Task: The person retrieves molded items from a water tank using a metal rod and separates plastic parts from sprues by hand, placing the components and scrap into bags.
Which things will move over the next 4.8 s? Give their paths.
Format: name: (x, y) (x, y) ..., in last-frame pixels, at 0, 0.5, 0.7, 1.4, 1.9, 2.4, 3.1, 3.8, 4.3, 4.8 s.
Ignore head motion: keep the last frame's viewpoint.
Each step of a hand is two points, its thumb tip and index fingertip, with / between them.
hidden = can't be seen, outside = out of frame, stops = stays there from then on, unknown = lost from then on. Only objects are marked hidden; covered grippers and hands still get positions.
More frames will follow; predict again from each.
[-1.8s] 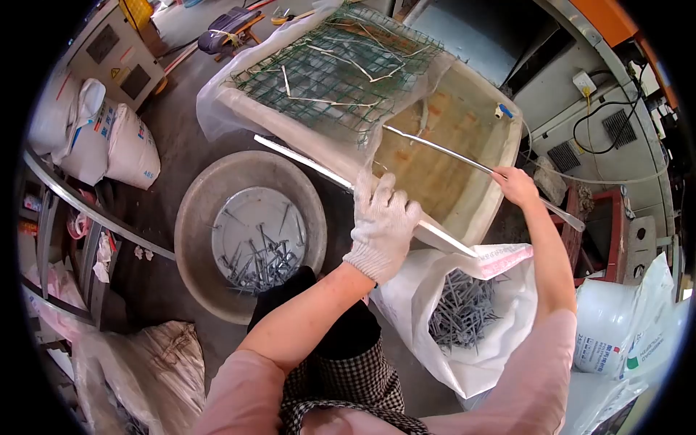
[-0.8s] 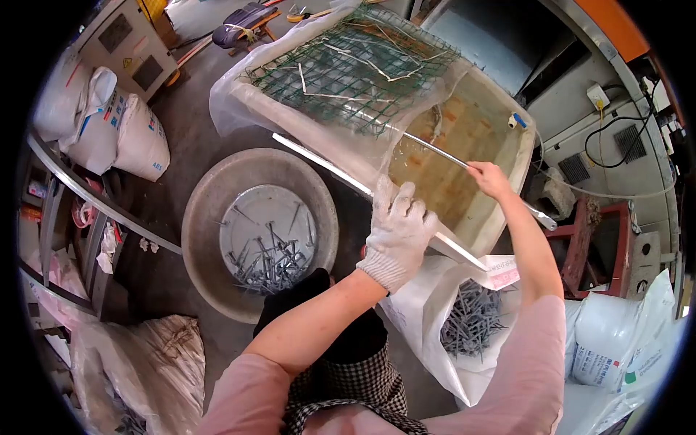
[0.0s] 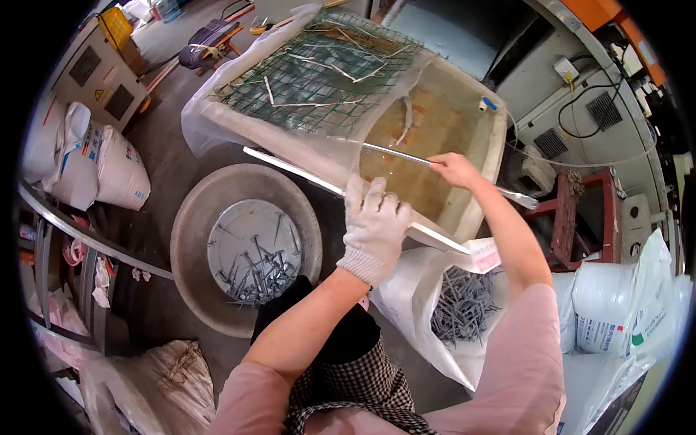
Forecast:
long metal rod: (419, 160) (449, 152) (449, 154) (455, 150) (424, 138) (410, 127) (406, 110) (468, 156) (425, 169) (395, 144)
left hand: (403, 226)/(401, 212) (405, 231)/(399, 216) (402, 230)/(399, 216) (401, 232)/(398, 217) (397, 225)/(396, 217) (394, 224)/(391, 211) (393, 228)/(392, 214) (396, 230)/(391, 223) (398, 229)/(394, 222) (398, 224)/(394, 216)
right hand: (434, 167)/(432, 163) (478, 183)/(477, 183) (479, 182)/(480, 184) (481, 180)/(482, 180) (436, 152)/(436, 153) (417, 136)/(417, 136) (411, 120)/(410, 121) (508, 182)/(508, 176) (459, 194)/(458, 188) (405, 151)/(405, 147)

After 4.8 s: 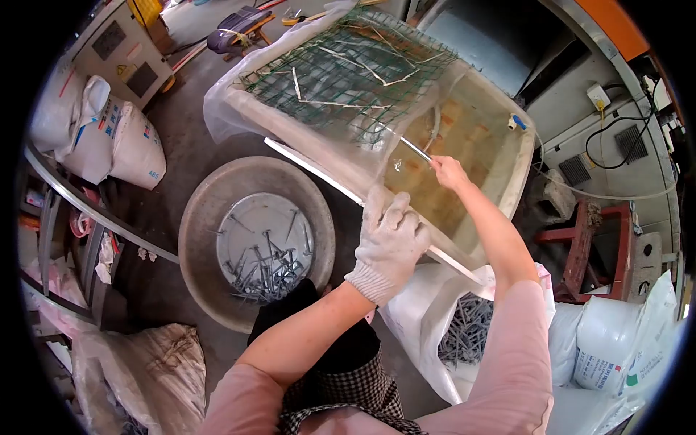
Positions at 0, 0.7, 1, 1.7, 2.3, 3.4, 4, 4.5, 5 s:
long metal rod: (422, 154) (448, 184) (429, 166) (426, 173) (451, 181) (471, 191) (436, 143) (444, 149) (435, 160)
right hand: (432, 163)/(432, 159) (479, 218)/(478, 211) (445, 184)/(444, 178) (448, 194)/(445, 187) (475, 201)/(474, 194) (502, 219)/(500, 213) (447, 158)/(447, 158) (460, 168)/(457, 166) (457, 181)/(455, 173)

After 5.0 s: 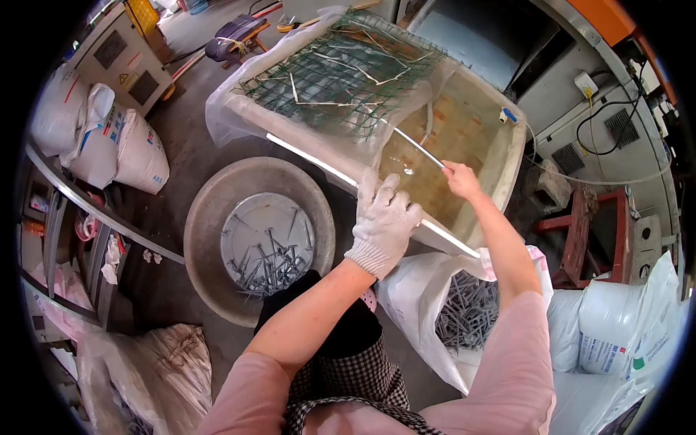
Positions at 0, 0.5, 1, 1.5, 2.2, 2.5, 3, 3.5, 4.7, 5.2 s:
long metal rod: (428, 154) (535, 185) (448, 159) (419, 143) stops
white plastic board: (364, 189) (364, 187) (378, 195) (359, 205) (366, 211) stops
dark mobile phone: hidden hidden hidden hidden (56, 195) (56, 195) (56, 195) (56, 195) (78, 141) (122, 65)
left hand: (412, 226)/(410, 217) (409, 232)/(407, 222) (433, 213)/(436, 190) (418, 254)/(408, 185) unknown
right hand: (447, 170)/(446, 163) (591, 229)/(590, 218) (507, 210)/(507, 202) (454, 144)/(445, 137) unknown

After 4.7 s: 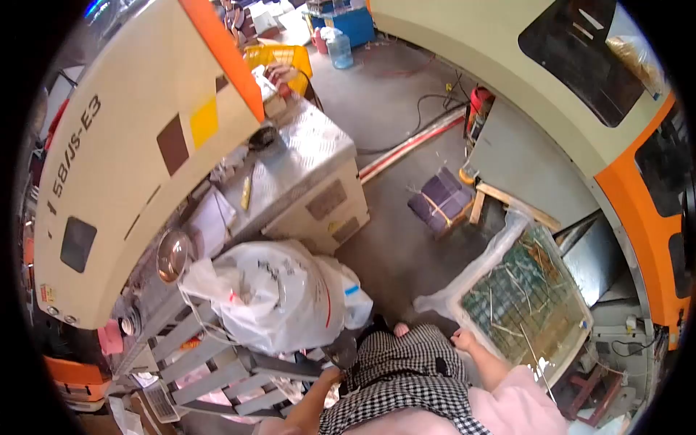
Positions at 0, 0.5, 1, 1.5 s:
dark mobile phone: (341, 350) (400, 298) (455, 239) (495, 188)
left hand: (346, 378)/(343, 371) (385, 278)/(375, 278) (439, 237)/(426, 231) (489, 198)/(485, 196)
right hand: (450, 338)/(452, 336) (438, 305)/(444, 306) (482, 281)/(478, 283) (483, 252)/(480, 249)

